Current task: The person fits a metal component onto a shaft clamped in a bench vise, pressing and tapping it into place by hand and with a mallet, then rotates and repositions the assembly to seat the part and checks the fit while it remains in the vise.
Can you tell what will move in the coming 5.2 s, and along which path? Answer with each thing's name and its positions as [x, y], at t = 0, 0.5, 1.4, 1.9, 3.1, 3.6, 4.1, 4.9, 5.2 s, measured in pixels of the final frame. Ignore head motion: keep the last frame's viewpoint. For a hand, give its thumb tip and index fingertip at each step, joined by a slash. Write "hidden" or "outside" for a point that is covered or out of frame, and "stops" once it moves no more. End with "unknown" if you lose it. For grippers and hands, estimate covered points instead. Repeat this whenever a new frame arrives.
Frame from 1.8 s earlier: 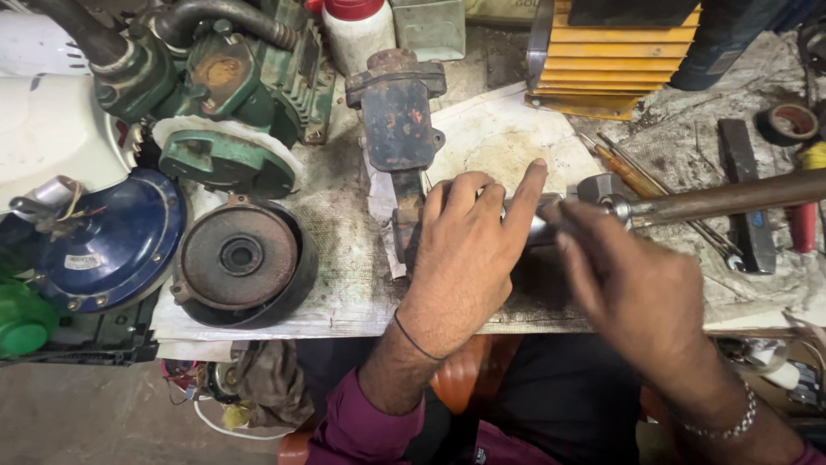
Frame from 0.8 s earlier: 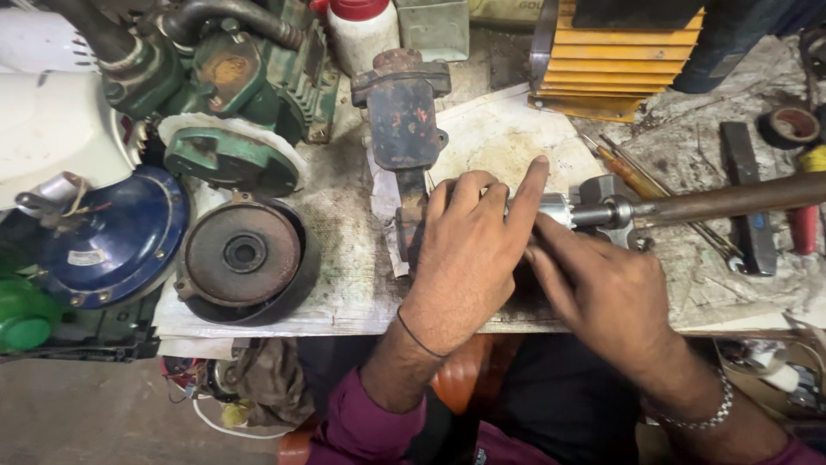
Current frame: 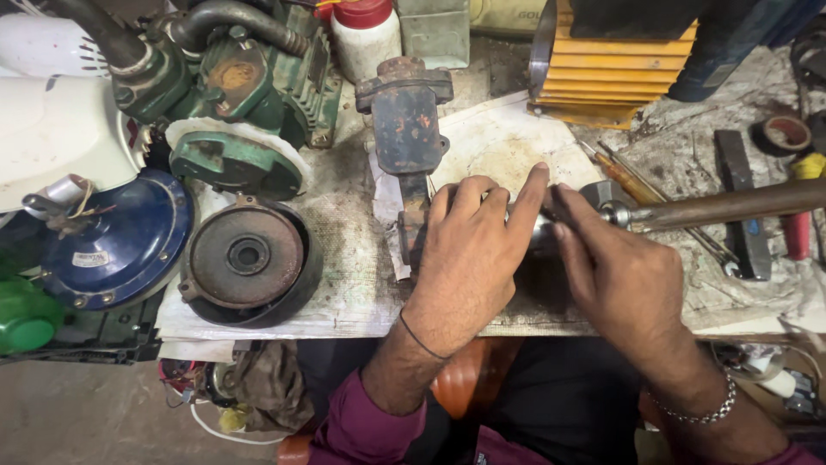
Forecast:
folded brown sandpaper: [552, 203] [549, 210] [547, 213] [552, 208] [549, 230] [533, 250] [539, 239] [542, 215] [525, 242]
left hand: [496, 245]/[539, 164] [498, 243]/[539, 162] [493, 247]/[536, 164] [493, 242]/[537, 158] [518, 233]/[539, 152] [499, 249]/[543, 155] [499, 242]/[538, 150] [498, 250]/[531, 155] [495, 247]/[532, 155]
right hand: [555, 240]/[561, 196] [544, 249]/[548, 209] [554, 243]/[562, 204] [563, 242]/[567, 204] [558, 254]/[553, 214] [537, 276]/[544, 233] [541, 261]/[545, 228] [546, 258]/[551, 213] [533, 270]/[537, 230]

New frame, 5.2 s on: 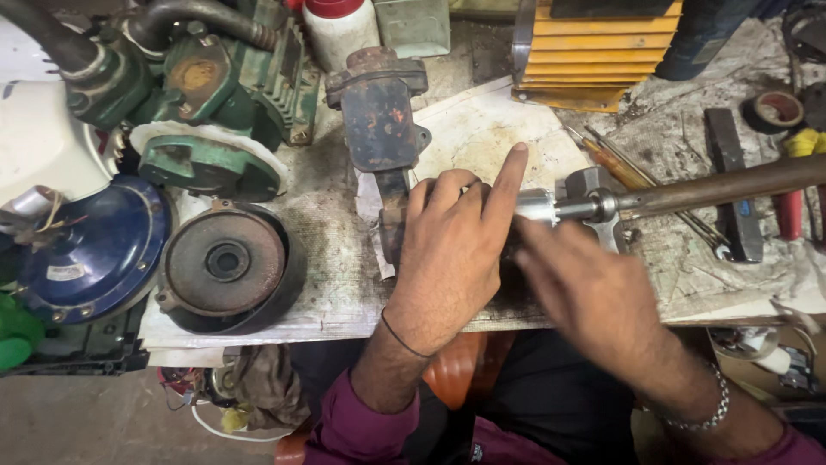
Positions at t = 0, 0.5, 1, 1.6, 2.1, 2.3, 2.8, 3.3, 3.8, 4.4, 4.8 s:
folded brown sandpaper: [515, 232] [535, 208] [536, 208] [525, 233] [524, 242] [524, 246] [528, 237] [535, 220] [532, 210] [540, 201] [527, 218]
left hand: [484, 238]/[517, 144] [484, 237]/[519, 143] [491, 232]/[530, 151] [484, 240]/[530, 149] [506, 246]/[529, 144] [505, 248]/[532, 144] [492, 240]/[528, 142] [485, 242]/[528, 145] stops
right hand: [525, 260]/[527, 220] [541, 243]/[547, 197] [539, 242]/[543, 199] [521, 260]/[525, 215] [520, 270]/[516, 225] [531, 270]/[525, 230] [529, 262]/[529, 222] [540, 246]/[540, 205] stops

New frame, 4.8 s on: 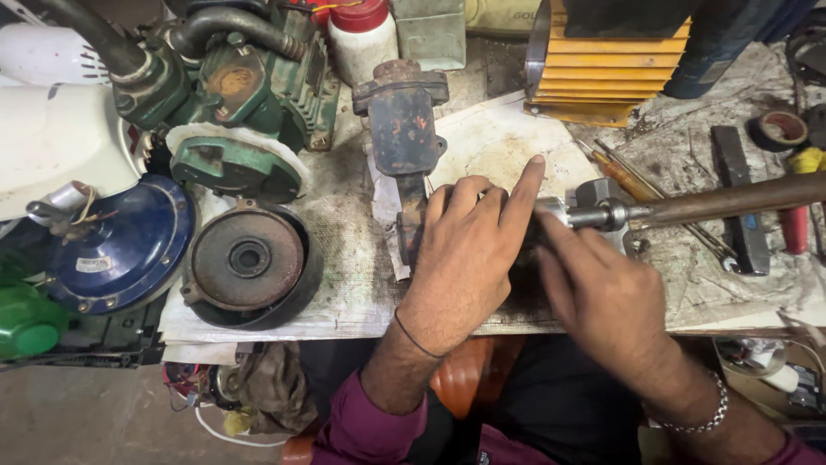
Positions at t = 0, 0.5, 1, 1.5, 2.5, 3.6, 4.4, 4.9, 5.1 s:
silver motor rotor with shaft: [543, 214] [536, 224] [536, 224] [544, 215] [545, 217] [529, 224] [521, 225] [546, 223] [547, 223]
folded brown sandpaper: [537, 227] [547, 211] [557, 211] [536, 233] [534, 237] [563, 214] [537, 214] [617, 214] [610, 236]
left hand: [491, 246]/[535, 157] [489, 246]/[535, 155] [489, 247]/[530, 154] [488, 247]/[536, 159] [493, 242]/[532, 154] [514, 259]/[486, 139] [487, 244]/[480, 139] [502, 248]/[528, 211] [511, 239]/[531, 203]
right hand: [546, 255]/[550, 215] [556, 242]/[561, 207] [559, 242]/[564, 205] [540, 260]/[542, 222] [543, 257]/[545, 223] [555, 246]/[562, 206] [537, 241]/[527, 210] [615, 236]/[638, 212] [588, 249]/[607, 210]

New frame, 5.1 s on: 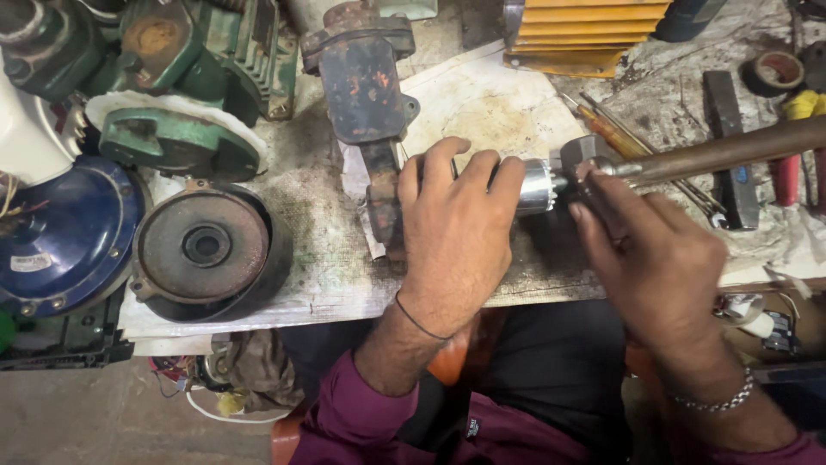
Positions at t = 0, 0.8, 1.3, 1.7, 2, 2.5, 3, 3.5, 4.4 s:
folded brown sandpaper: [596, 196] [577, 174] [597, 182] [623, 168] [617, 177] [610, 162] [604, 175] [601, 160] [594, 154]
left hand: [493, 206]/[513, 166] [511, 227]/[507, 168] [512, 227]/[508, 175] [511, 220]/[508, 169] [502, 222]/[503, 173] [500, 201]/[504, 158] [494, 204]/[492, 160] [501, 204]/[508, 155] [506, 200]/[515, 158]
right hand: [574, 212]/[592, 169] [580, 205]/[588, 160] [593, 215]/[640, 141] [619, 198]/[642, 140] [622, 201]/[633, 154] [619, 179]/[629, 135] [608, 193]/[619, 156] [618, 183]/[625, 133] [607, 190]/[612, 141]

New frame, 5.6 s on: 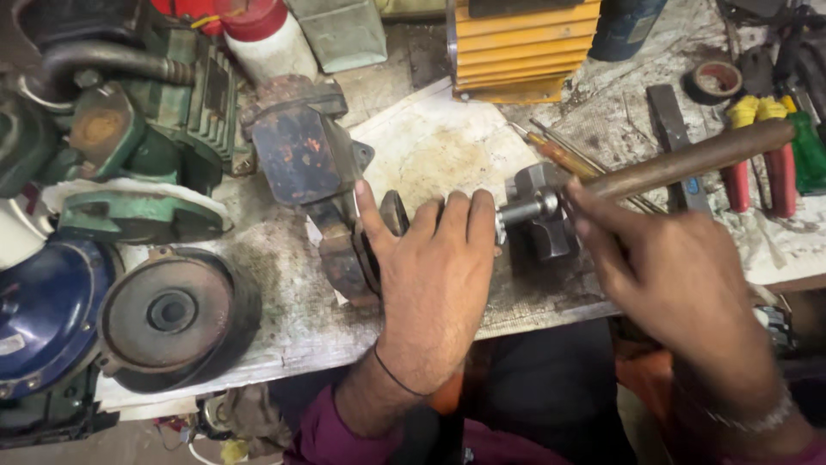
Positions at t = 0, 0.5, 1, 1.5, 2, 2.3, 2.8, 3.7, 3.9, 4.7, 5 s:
folded brown sandpaper: [573, 207] [571, 201] [556, 177] [563, 180] [561, 191] [565, 194] [620, 155] [595, 228] [612, 178] [577, 200] [572, 204]
left hand: [478, 232]/[475, 199] [470, 234]/[477, 193] [472, 229]/[476, 194] [486, 243]/[476, 188] [486, 249]/[475, 192] [486, 245]/[477, 189] [490, 245]/[477, 188] [478, 234]/[476, 187] [488, 246]/[477, 189] [486, 239]/[477, 190] [477, 229]/[472, 189]
right hand: [579, 221]/[572, 185] [575, 219]/[571, 186] [575, 201]/[567, 165] [578, 197]/[573, 164] [567, 215]/[563, 181] [568, 210]/[560, 175] [669, 188]/[607, 173] [578, 216]/[603, 209] [606, 177]/[615, 160] [583, 227]/[577, 180] [577, 226]/[572, 185]

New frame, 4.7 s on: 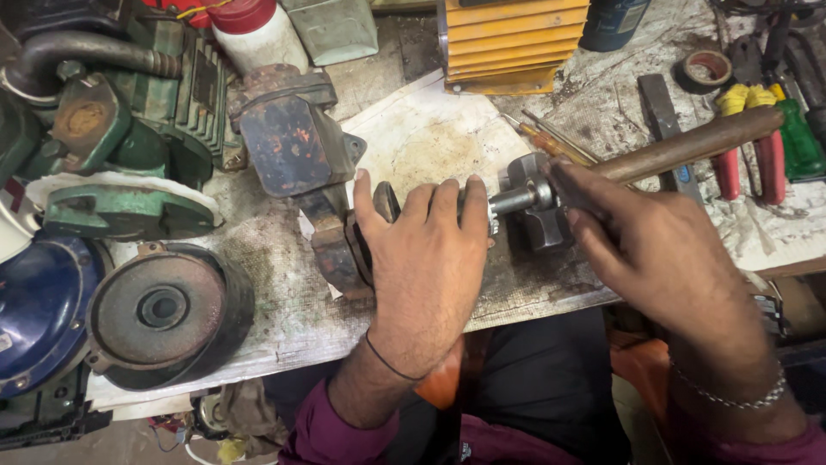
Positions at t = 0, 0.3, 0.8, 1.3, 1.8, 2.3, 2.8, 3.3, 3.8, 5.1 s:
silver motor rotor with shaft: [492, 211] [493, 212] [491, 212] [494, 211] [499, 206] [499, 206] [499, 204] [504, 204] [507, 202] [500, 205]
folded brown sandpaper: [570, 191] [565, 195] [560, 190] [552, 178] [548, 178] [547, 175] [558, 183] [566, 189] [566, 185] [550, 178]
left hand: [481, 231]/[470, 182] [471, 221]/[465, 181] [465, 220]/[465, 178] [470, 218]/[472, 183] [468, 231]/[481, 185] [472, 222]/[478, 182] [474, 222]/[482, 182] [479, 223]/[482, 181] [479, 220]/[480, 201] [472, 227]/[478, 200]
right hand: [577, 218]/[571, 172] [570, 217]/[566, 176] [562, 225]/[557, 175] [566, 214]/[560, 167] [568, 205]/[557, 176] [564, 204]/[548, 167] [562, 211]/[558, 178] [572, 211]/[562, 178] [575, 213]/[561, 178] [560, 211]/[548, 173]

